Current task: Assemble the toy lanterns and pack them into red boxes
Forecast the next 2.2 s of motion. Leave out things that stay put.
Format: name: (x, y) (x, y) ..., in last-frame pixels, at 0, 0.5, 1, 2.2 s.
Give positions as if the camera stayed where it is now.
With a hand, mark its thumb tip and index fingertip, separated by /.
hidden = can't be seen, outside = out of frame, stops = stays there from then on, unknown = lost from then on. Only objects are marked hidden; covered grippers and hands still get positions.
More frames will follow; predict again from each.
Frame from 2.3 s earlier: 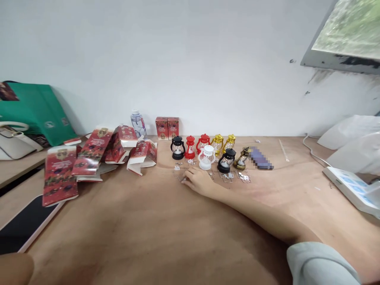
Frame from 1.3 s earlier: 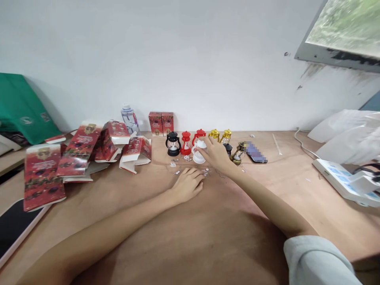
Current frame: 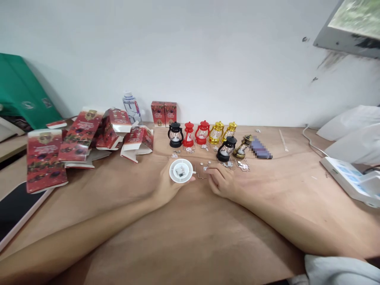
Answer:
white toy lantern: (180, 171) (183, 177) (183, 174) (195, 188)
left hand: (194, 176)/(185, 165) (189, 178)/(188, 169) (193, 181)/(181, 166) (200, 203)/(197, 184)
right hand: (210, 176)/(204, 176) (206, 174)/(203, 168) (206, 172)/(204, 172) (213, 170)/(214, 168)

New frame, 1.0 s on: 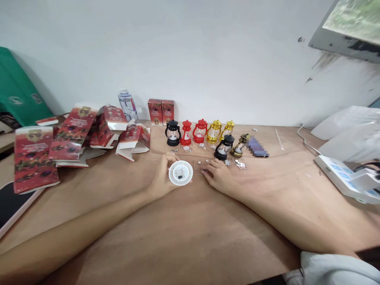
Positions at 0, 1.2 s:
white toy lantern: (180, 173) (193, 186)
left hand: (191, 179)/(178, 165) (198, 202)/(194, 182)
right hand: (203, 171)/(201, 171) (210, 168)/(212, 166)

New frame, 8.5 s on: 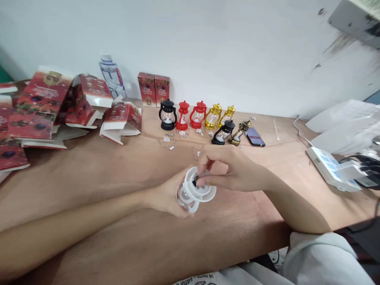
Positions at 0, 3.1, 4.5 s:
white toy lantern: (195, 189) hidden (171, 133)
white plastic battery cover: (199, 154) (202, 180) (203, 161)
right hand: (196, 183)/(202, 178) (216, 185)/(214, 189) (218, 165)/(217, 172)

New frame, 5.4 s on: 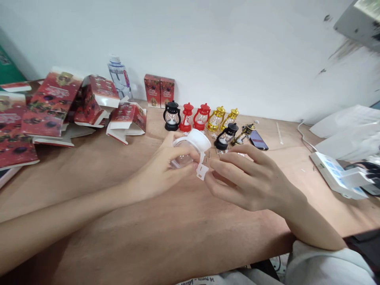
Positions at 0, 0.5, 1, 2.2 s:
white toy lantern: (189, 150) (192, 148) (192, 151) (196, 156)
white plastic battery cover: (202, 171) (207, 170) (205, 173) (222, 149)
left hand: (199, 164)/(198, 167) (199, 162)/(199, 166) (200, 166)/(195, 171) (199, 175)/(191, 137)
right hand: (214, 172)/(213, 181) (223, 167)/(220, 179) (219, 171)/(216, 184) (236, 152)/(232, 159)

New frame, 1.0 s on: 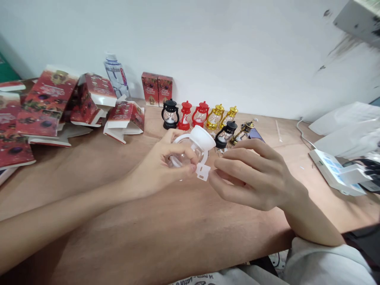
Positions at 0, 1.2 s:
white plastic battery cover: (203, 172) (220, 147)
left hand: (198, 165)/(193, 170) (197, 174)/(188, 135)
right hand: (216, 170)/(214, 182) (234, 150)/(230, 157)

